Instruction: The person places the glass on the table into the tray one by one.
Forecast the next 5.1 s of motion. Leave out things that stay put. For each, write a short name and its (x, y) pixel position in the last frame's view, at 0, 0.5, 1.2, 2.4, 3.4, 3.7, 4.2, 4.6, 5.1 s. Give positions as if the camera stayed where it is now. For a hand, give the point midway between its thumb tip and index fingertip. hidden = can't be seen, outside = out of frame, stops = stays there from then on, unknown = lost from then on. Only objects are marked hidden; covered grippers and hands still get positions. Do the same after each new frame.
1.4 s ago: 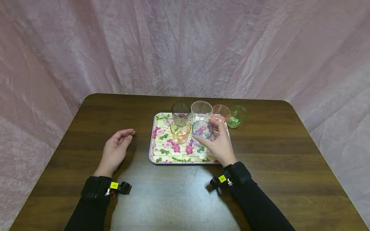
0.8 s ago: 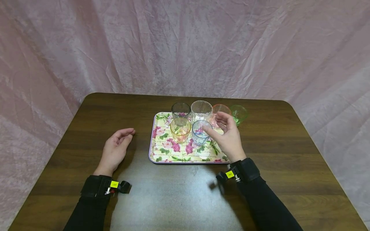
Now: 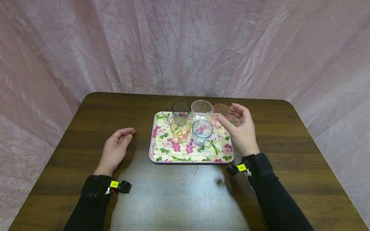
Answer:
green glass: (235, 117) (235, 117) (235, 117) (235, 117) (238, 116) (238, 116) (239, 115) (242, 114) (246, 112)
right hand: (225, 111) (238, 110) (246, 112) (239, 115) (234, 114) (234, 114) (236, 114) (239, 112) (242, 111)

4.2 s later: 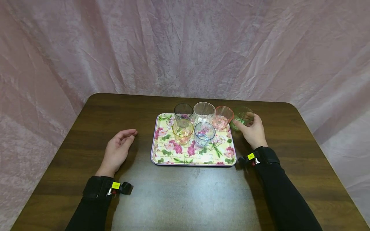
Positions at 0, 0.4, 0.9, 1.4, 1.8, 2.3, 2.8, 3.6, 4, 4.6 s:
green glass: (242, 118) (245, 116) (248, 115) (249, 115) (249, 115) (246, 116) (239, 119) (233, 126) (230, 130) (227, 134)
right hand: (239, 116) (242, 115) (245, 113) (246, 113) (246, 113) (241, 114) (233, 117) (227, 125) (226, 129) (223, 134)

